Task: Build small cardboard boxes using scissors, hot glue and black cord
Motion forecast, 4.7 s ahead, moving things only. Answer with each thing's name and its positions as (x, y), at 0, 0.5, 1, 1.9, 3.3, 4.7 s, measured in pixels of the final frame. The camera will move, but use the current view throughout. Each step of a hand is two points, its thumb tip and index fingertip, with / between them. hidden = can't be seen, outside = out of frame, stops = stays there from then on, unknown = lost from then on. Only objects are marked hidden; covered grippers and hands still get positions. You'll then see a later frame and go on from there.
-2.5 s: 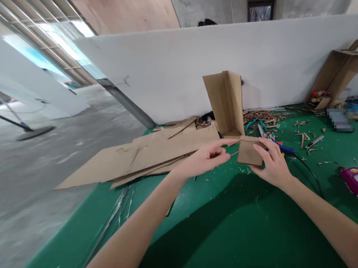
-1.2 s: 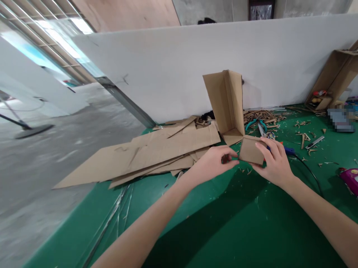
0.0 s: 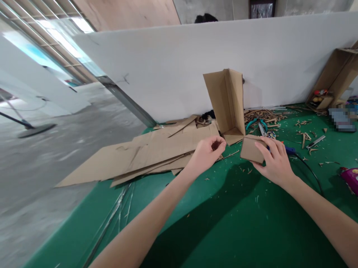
left hand: (226, 144)/(225, 149) (222, 150)/(222, 144) (222, 149)/(221, 152) (223, 158)/(226, 160) (225, 158)/(224, 160) (222, 150)/(221, 153)

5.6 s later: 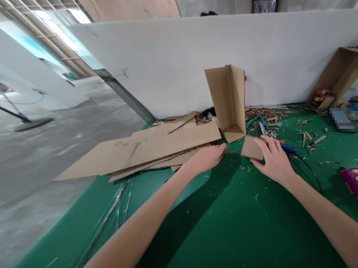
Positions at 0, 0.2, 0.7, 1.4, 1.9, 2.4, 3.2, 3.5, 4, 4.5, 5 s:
small cardboard box: (253, 148) (254, 148) (254, 149) (254, 149) (251, 153) (234, 177) stops
small cardboard square with a hole: hidden hidden hidden hidden hidden (212, 151) (209, 151) (216, 137) (248, 155) (250, 168) (250, 168)
left hand: (221, 155)/(224, 156) (220, 156)/(224, 155) (215, 140)/(219, 139) (215, 158)/(214, 158) (222, 148)/(225, 143) (206, 135)/(207, 140) (202, 147)/(201, 152) (203, 141)/(201, 147) (205, 155)/(203, 159) (208, 147)/(203, 157) (211, 146)/(207, 152)
right hand: (254, 158)/(255, 140) (253, 158)/(255, 140) (254, 158)/(255, 140) (253, 158)/(255, 141) (250, 162)/(252, 140) (240, 150)/(237, 143) (218, 149)/(216, 149) (225, 133)/(221, 132) (252, 139)/(251, 144) (237, 150)/(233, 146) (240, 156)/(237, 154)

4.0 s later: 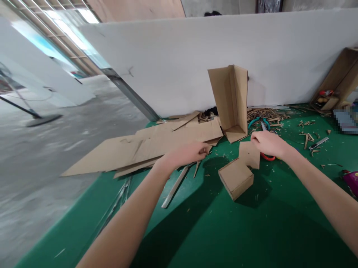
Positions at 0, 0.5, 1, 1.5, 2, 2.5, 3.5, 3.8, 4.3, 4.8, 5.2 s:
small cardboard square with a hole: (249, 155) (254, 182) stops
left hand: (206, 154)/(204, 158) (210, 147)/(204, 156) (213, 145)/(209, 151) (211, 143)/(207, 145) (214, 153)/(214, 157) (202, 143)/(202, 143) (197, 152)/(202, 154) (201, 159)/(205, 160) (222, 152)/(224, 152) (190, 156)/(192, 157) (195, 162)/(196, 167)
right hand: (254, 139)/(253, 144) (238, 150)/(235, 146) (241, 156)/(238, 154) (249, 156)/(244, 153) (241, 158)/(240, 158) (246, 159)/(241, 160) (233, 151)/(231, 153) (229, 152)/(230, 155) (235, 147)/(231, 148) (260, 155)/(254, 156) (254, 157)/(246, 153)

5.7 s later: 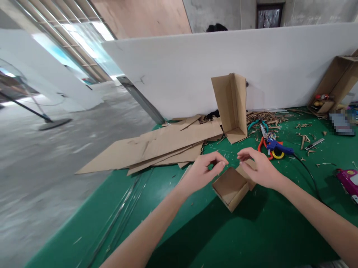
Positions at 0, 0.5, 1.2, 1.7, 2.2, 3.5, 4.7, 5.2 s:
small cardboard box: (230, 189) (230, 189) (230, 189) (230, 189) (230, 189) (230, 189) (237, 190) (249, 189)
left hand: (225, 160)/(223, 167) (227, 152)/(228, 157) (229, 164)/(227, 172) (229, 170)/(230, 173) (228, 171)/(228, 174) (223, 161)/(225, 164) (224, 159)/(225, 160) (220, 163)/(217, 159)
right hand: (242, 162)/(237, 156) (230, 153)/(231, 151) (226, 165)/(231, 164) (234, 171)/(232, 170) (237, 171)/(233, 169) (236, 163)/(233, 163) (239, 166)/(234, 168) (245, 155)/(242, 161)

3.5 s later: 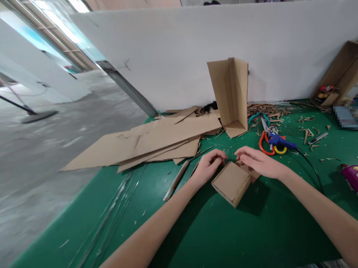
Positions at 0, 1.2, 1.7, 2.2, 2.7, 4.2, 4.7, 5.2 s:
small cardboard box: (231, 184) (239, 188) (252, 187) (255, 153) (257, 136) (245, 155) (246, 156) (248, 157)
left hand: (223, 158)/(225, 160) (224, 155)/(225, 156) (220, 159)/(217, 155) (226, 145)/(228, 147) (228, 127)/(228, 140) (230, 131)/(232, 123) (230, 130)/(231, 124) (217, 121)/(217, 117)
right hand: (238, 160)/(234, 160) (242, 163)/(236, 165) (249, 152)/(244, 158) (274, 132)/(270, 135) (263, 153)/(272, 136) (242, 141)/(239, 135) (233, 132)/(231, 136) (240, 136)/(237, 141)

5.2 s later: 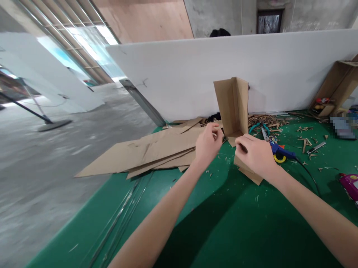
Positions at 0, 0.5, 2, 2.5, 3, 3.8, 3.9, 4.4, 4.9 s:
small cardboard box: (249, 165) (259, 170) (268, 171) (242, 153) (243, 139) (226, 150) (225, 151) (222, 150) (221, 150)
tall open cardboard box frame: (233, 108) (234, 109) (205, 148) (204, 128) (203, 106) (208, 111) (209, 111) (204, 109) (205, 108)
left hand: (220, 132)/(220, 128) (225, 107)/(224, 107) (204, 171)/(209, 159) unknown
right hand: (241, 146)/(238, 150) (256, 148)/(253, 152) (260, 144)/(258, 146) (247, 146)/(245, 141) (248, 150)/(251, 129) (236, 149)/(233, 137) (236, 150)/(233, 138) (244, 137)/(241, 135) (251, 142)/(250, 140)

